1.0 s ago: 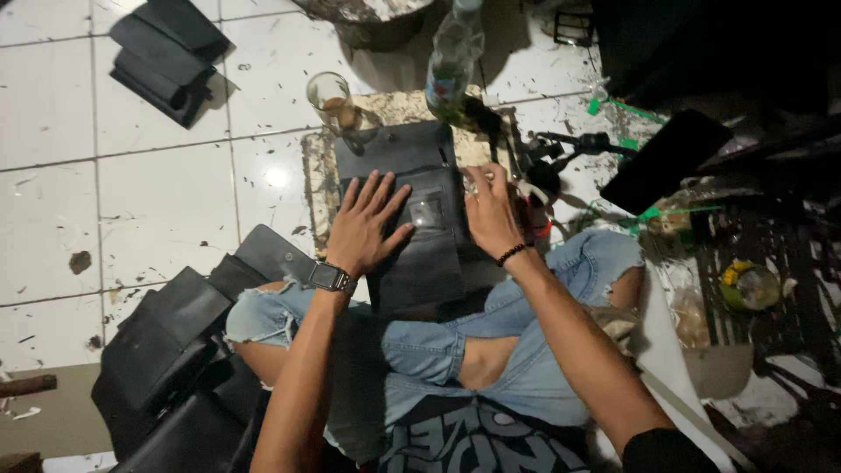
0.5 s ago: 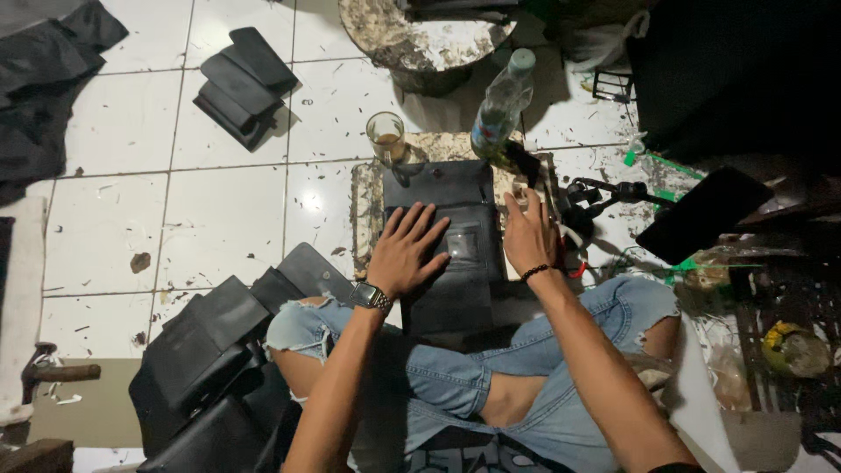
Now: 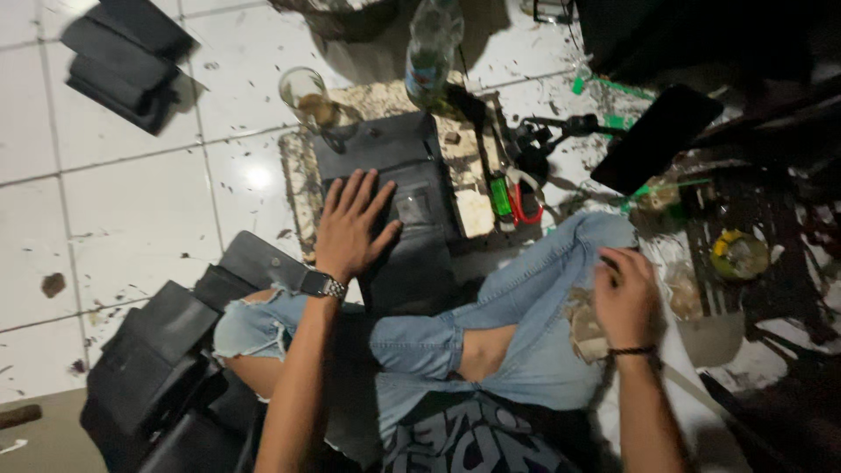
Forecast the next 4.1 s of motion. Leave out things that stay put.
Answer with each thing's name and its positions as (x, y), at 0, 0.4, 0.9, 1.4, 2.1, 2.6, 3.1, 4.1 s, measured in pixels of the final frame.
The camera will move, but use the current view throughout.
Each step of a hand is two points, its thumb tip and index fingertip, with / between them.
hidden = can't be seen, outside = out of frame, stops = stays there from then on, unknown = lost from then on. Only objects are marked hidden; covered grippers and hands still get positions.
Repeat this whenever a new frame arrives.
beige cloth rag: (586, 326) (597, 314) (522, 279) (431, 292) (423, 252) (399, 258) (454, 271) (448, 289)
left hand: (401, 231)/(396, 191) (402, 228)/(394, 189) (417, 228)/(418, 190) (412, 262)/(419, 248) (423, 243)/(440, 271) (317, 231)/(338, 230) (497, 323)/(476, 293) (421, 270)/(417, 268)
right hand: (607, 271)/(602, 258) (606, 326)/(630, 302) (546, 249)/(545, 255) (466, 216)/(452, 234) (460, 205)/(428, 217) (467, 250)/(462, 209) (477, 265)/(475, 251) (492, 249)/(466, 246)

